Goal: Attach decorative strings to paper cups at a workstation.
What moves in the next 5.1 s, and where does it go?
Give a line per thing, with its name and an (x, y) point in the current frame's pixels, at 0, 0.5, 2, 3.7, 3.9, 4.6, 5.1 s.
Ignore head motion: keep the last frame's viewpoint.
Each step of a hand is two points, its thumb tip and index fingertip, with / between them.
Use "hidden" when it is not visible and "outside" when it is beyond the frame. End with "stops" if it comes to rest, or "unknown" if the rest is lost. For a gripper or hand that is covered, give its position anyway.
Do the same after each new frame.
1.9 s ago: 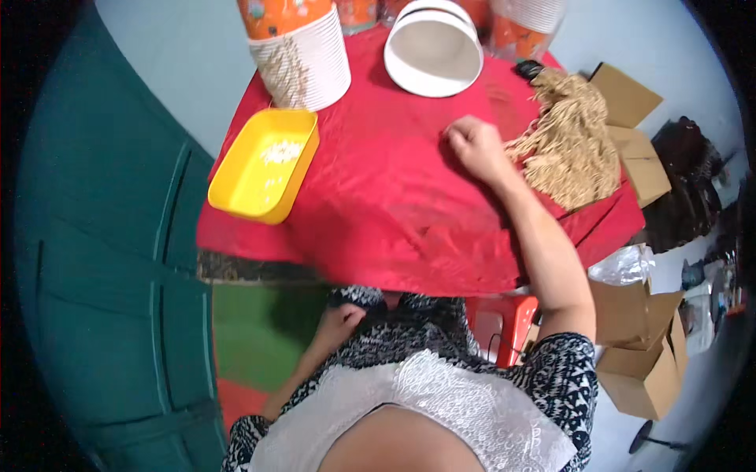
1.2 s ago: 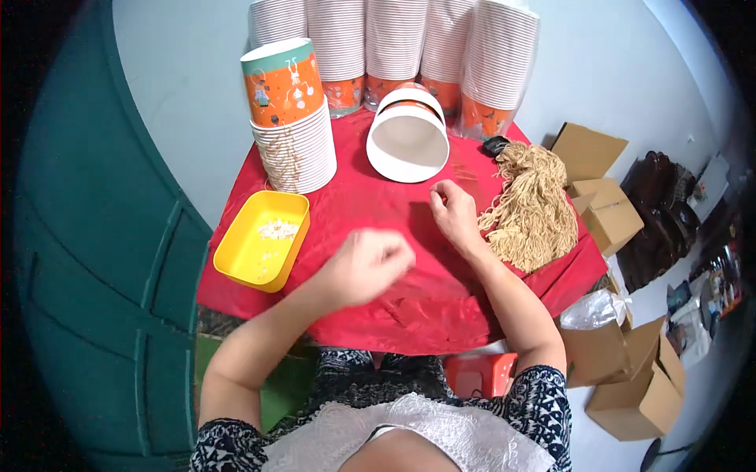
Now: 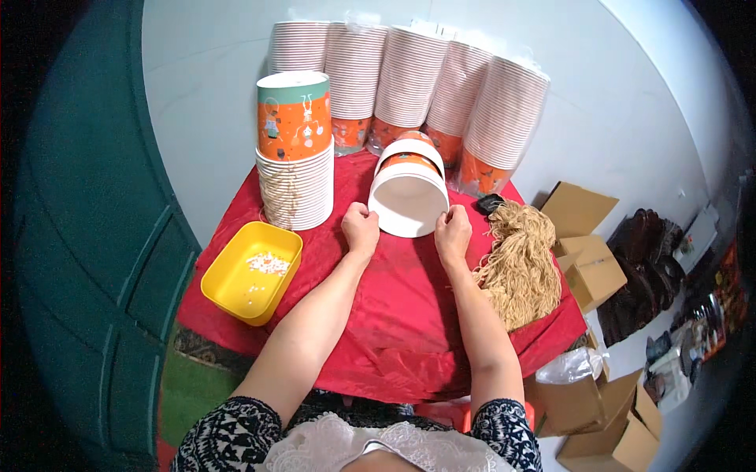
orange patterned paper cup: (409, 198) (408, 211) (364, 279) (352, 282) stops
tan string: hidden hidden hidden (416, 362) (401, 380) (445, 342) (441, 333)
left hand: (371, 213)/(367, 215) (369, 218)/(369, 202) (308, 302)/(307, 289) (372, 359)/(375, 356) (370, 363)/(374, 363) (358, 335)/(346, 339) (332, 296)/(321, 305)
right hand: (443, 213)/(449, 213) (442, 225)/(445, 202) (494, 269)/(494, 262) (441, 336)/(431, 325) (417, 351)/(399, 338) (388, 342)/(390, 349) (385, 317)/(389, 328)

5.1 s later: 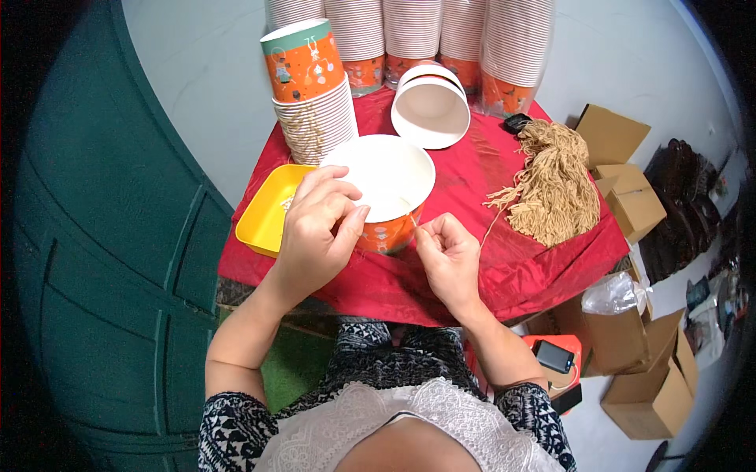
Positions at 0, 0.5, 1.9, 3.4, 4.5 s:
tan string: (478, 244) (476, 247) (477, 255) (476, 241) (444, 270)
left hand: (358, 208)/(349, 219) (365, 194)/(364, 193) (404, 243)/(387, 270) (393, 209)/(402, 209) (405, 215)/(401, 217)
right hand: (419, 231)/(425, 243) (415, 224)/(422, 237) (405, 260)/(409, 257) (414, 222)/(420, 226) (435, 194)/(425, 235)

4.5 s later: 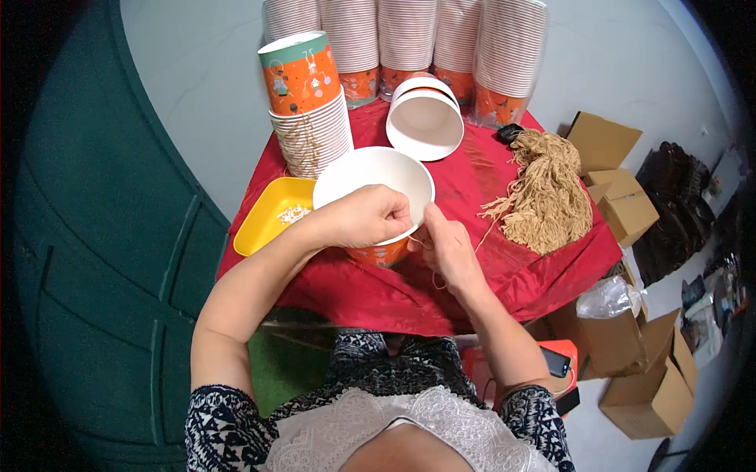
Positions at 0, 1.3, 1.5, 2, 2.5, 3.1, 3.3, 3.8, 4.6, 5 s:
orange patterned paper cup: (374, 201) (377, 176) (380, 175) (378, 178) (377, 179) (378, 179) (376, 181) (377, 179) stops
tan string: (441, 281) (459, 259) (475, 244) (463, 262) (481, 233) (430, 254) stops
left hand: (402, 227)/(398, 230) (409, 214)/(404, 216) (413, 213)/(409, 215) (410, 208)/(411, 214) (412, 218)/(413, 217) (411, 221)/(409, 220) (405, 221)/(407, 221) (408, 214)/(408, 215) (409, 213)/(407, 212) (404, 209)/(407, 202)
right hand: (431, 207)/(421, 247) (417, 202)/(428, 210) (423, 208)/(430, 214) (426, 216)/(426, 215) (425, 218)/(427, 218) (431, 203)/(430, 202) (422, 208)/(420, 201) (419, 214)/(421, 213) (418, 206)/(415, 202) (416, 207)/(412, 192)

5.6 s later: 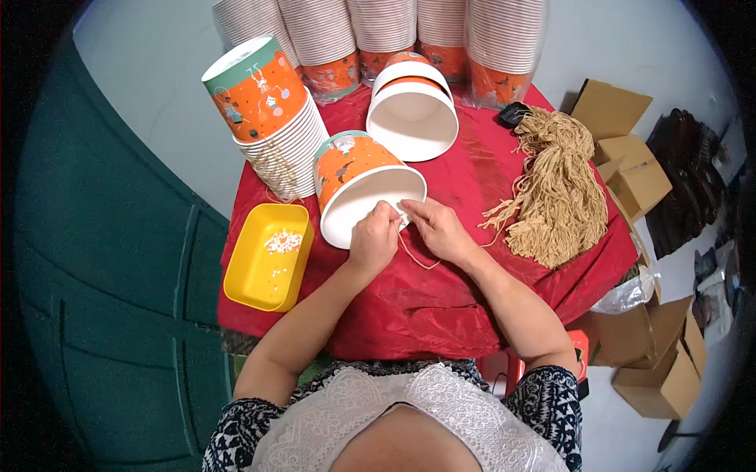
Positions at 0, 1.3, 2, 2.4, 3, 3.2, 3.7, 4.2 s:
tan string: (426, 267) (414, 234) (412, 223) (412, 218) (429, 222) (476, 245) (470, 246) (469, 246)
left hand: (398, 218)/(390, 216) (398, 219)/(395, 226) (400, 220)/(400, 220) (406, 225)/(405, 221) (401, 218)/(400, 218) (400, 217)/(399, 218) (397, 209)/(398, 213) (389, 212)/(392, 211)
right hand: (412, 216)/(403, 202) (420, 226)/(411, 216) (419, 226)/(417, 223) (413, 223)/(413, 230) (447, 206)/(451, 199) (417, 216)/(419, 207) (404, 220)/(408, 214) (406, 215)/(410, 214)

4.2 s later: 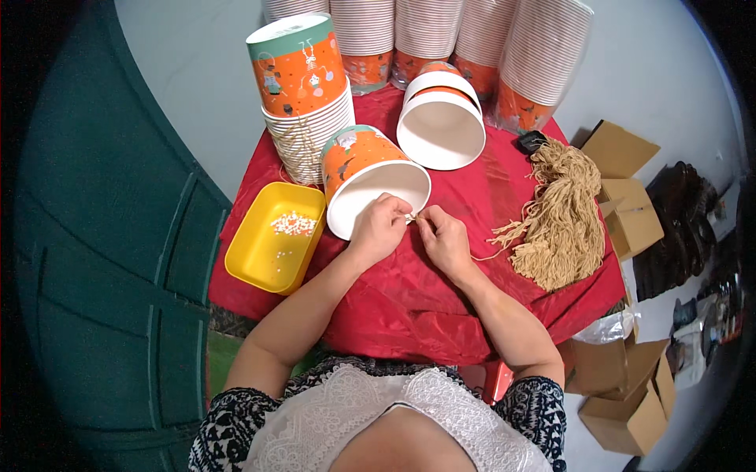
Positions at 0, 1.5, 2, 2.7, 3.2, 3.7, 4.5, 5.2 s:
orange patterned paper cup: (373, 179) (386, 177) (388, 177) (382, 178) (384, 174) (390, 174) (410, 227) (416, 174)
tan string: (475, 258) (477, 259) (483, 259) (485, 260) (486, 256) (483, 253) (473, 255) (484, 188)
left hand: (404, 213)/(406, 213) (408, 224)/(407, 224) (409, 224)/(407, 226) (400, 219)/(399, 221) (402, 215)/(396, 217) (408, 223)/(404, 223) (348, 236)/(401, 193) (395, 237)/(391, 236)
right hand: (420, 219)/(424, 218) (420, 225)/(420, 223) (421, 221)/(420, 222) (429, 228)/(427, 226) (433, 232)/(431, 231) (430, 205)/(430, 212) (458, 201)/(448, 214) (509, 224)/(511, 229)

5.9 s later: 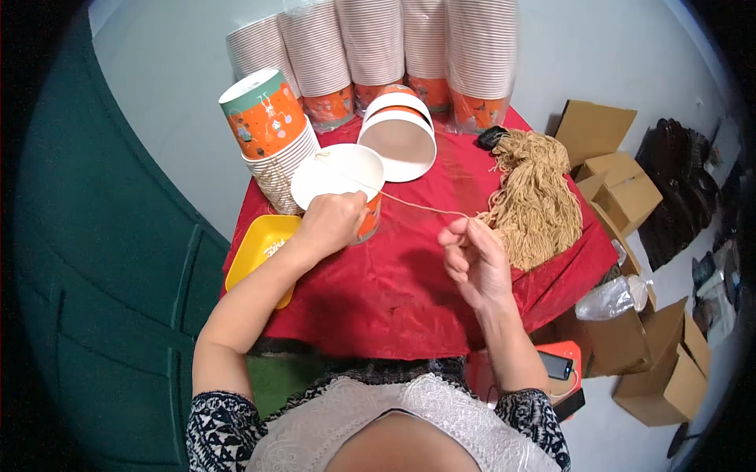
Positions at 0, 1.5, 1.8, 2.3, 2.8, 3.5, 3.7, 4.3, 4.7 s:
orange patterned paper cup: (340, 186) (333, 190) (337, 184) (345, 202) (350, 210) (352, 211) (350, 211) (351, 212) (349, 187)
tan string: (404, 202) (365, 223) (402, 167) (398, 191) (397, 204) (389, 187) (388, 179) (378, 216) (376, 196)
left hand: (366, 211)/(355, 210) (351, 239)/(348, 239) (345, 210)/(339, 199) (356, 222)/(350, 222) (349, 215)/(351, 219) (364, 225)/(376, 214) (368, 231)/(379, 228) (381, 246)/(378, 248) (368, 221)/(366, 223)
right hand: (476, 221)/(454, 228) (394, 256)/(396, 253) (449, 155)/(446, 158) (408, 212)/(413, 216) (394, 240)/(404, 246) (388, 236)/(399, 240) (386, 235)/(395, 238) (393, 230)/(398, 254) (385, 218)/(386, 230)

